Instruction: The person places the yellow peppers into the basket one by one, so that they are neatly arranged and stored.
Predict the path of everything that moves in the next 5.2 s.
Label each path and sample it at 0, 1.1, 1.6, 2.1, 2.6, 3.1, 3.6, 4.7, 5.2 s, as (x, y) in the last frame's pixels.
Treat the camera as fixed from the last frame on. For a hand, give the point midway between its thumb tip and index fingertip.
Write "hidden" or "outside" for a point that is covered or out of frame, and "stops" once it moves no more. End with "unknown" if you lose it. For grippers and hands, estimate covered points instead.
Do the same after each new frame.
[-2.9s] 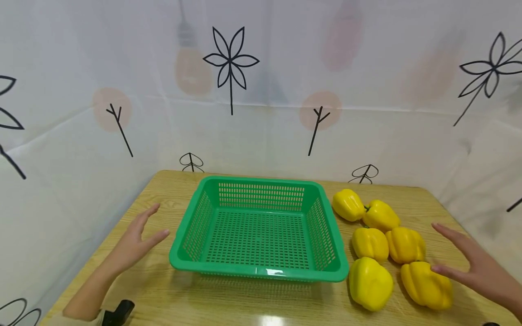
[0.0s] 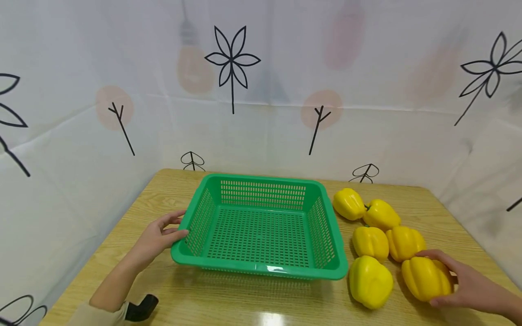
yellow bell pepper: (427, 280) (428, 246) (415, 236) (400, 225) (386, 215) (372, 207) (353, 200) (314, 191) (297, 190)
right hand: (430, 274) (434, 240) (420, 229) (405, 221) (392, 212) (378, 204) (359, 197) (319, 187) (300, 187)

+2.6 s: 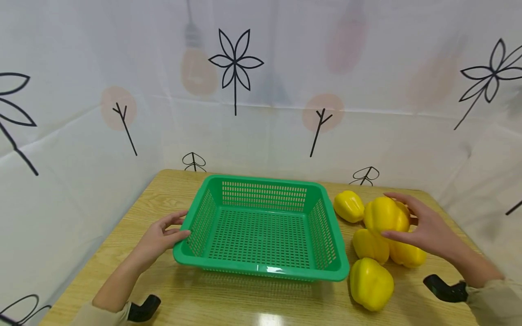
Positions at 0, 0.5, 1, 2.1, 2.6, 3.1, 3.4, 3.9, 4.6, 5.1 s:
yellow bell pepper: (387, 217) (373, 209) (354, 202) (316, 192) (299, 192) (280, 193) (271, 195) (259, 201) (243, 207) (232, 209)
right hand: (392, 215) (379, 206) (360, 199) (321, 189) (302, 188) (282, 190) (273, 192) (260, 199) (244, 206) (232, 208)

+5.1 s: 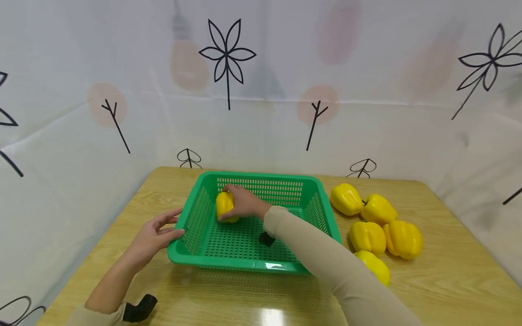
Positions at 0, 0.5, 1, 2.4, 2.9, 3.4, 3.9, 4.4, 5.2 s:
right hand: (227, 205) (229, 205) (232, 202) (261, 178) (278, 175) (292, 173) (309, 170) (328, 170) (352, 175)

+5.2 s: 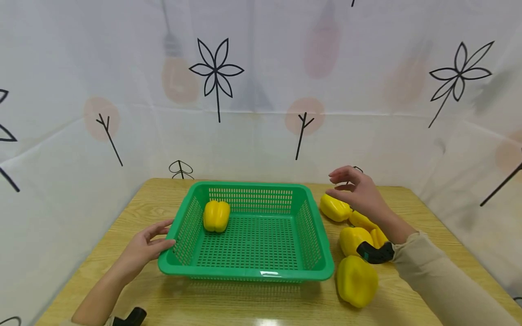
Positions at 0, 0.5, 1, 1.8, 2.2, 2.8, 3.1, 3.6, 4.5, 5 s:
right hand: (337, 183) (346, 188) (356, 195) (368, 205) (376, 210) (384, 219) (388, 224) (392, 230) (394, 241) (396, 241)

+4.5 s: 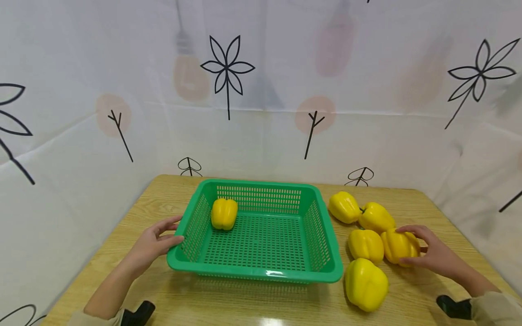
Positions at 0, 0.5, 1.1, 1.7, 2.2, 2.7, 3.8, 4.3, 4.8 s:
yellow bell pepper: (400, 247) (401, 247) (401, 243) (401, 235) (400, 229) (399, 221) (370, 205) (357, 199) (340, 195)
right hand: (406, 245) (408, 245) (409, 241) (409, 233) (409, 226) (407, 219) (379, 202) (366, 197) (349, 192)

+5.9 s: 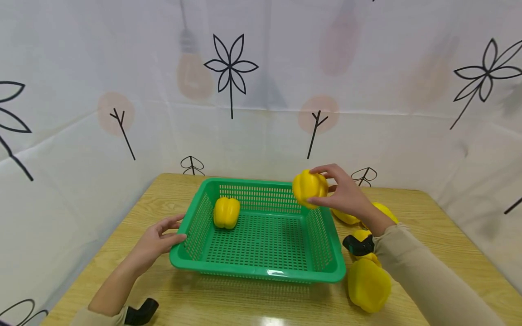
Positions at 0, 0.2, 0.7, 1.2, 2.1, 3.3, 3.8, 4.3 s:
yellow bell pepper: (311, 189) (305, 189) (292, 191) (279, 194) (260, 202) (253, 213) stops
right hand: (317, 186) (311, 187) (298, 188) (284, 191) (262, 201) (259, 211) (265, 196) (272, 191)

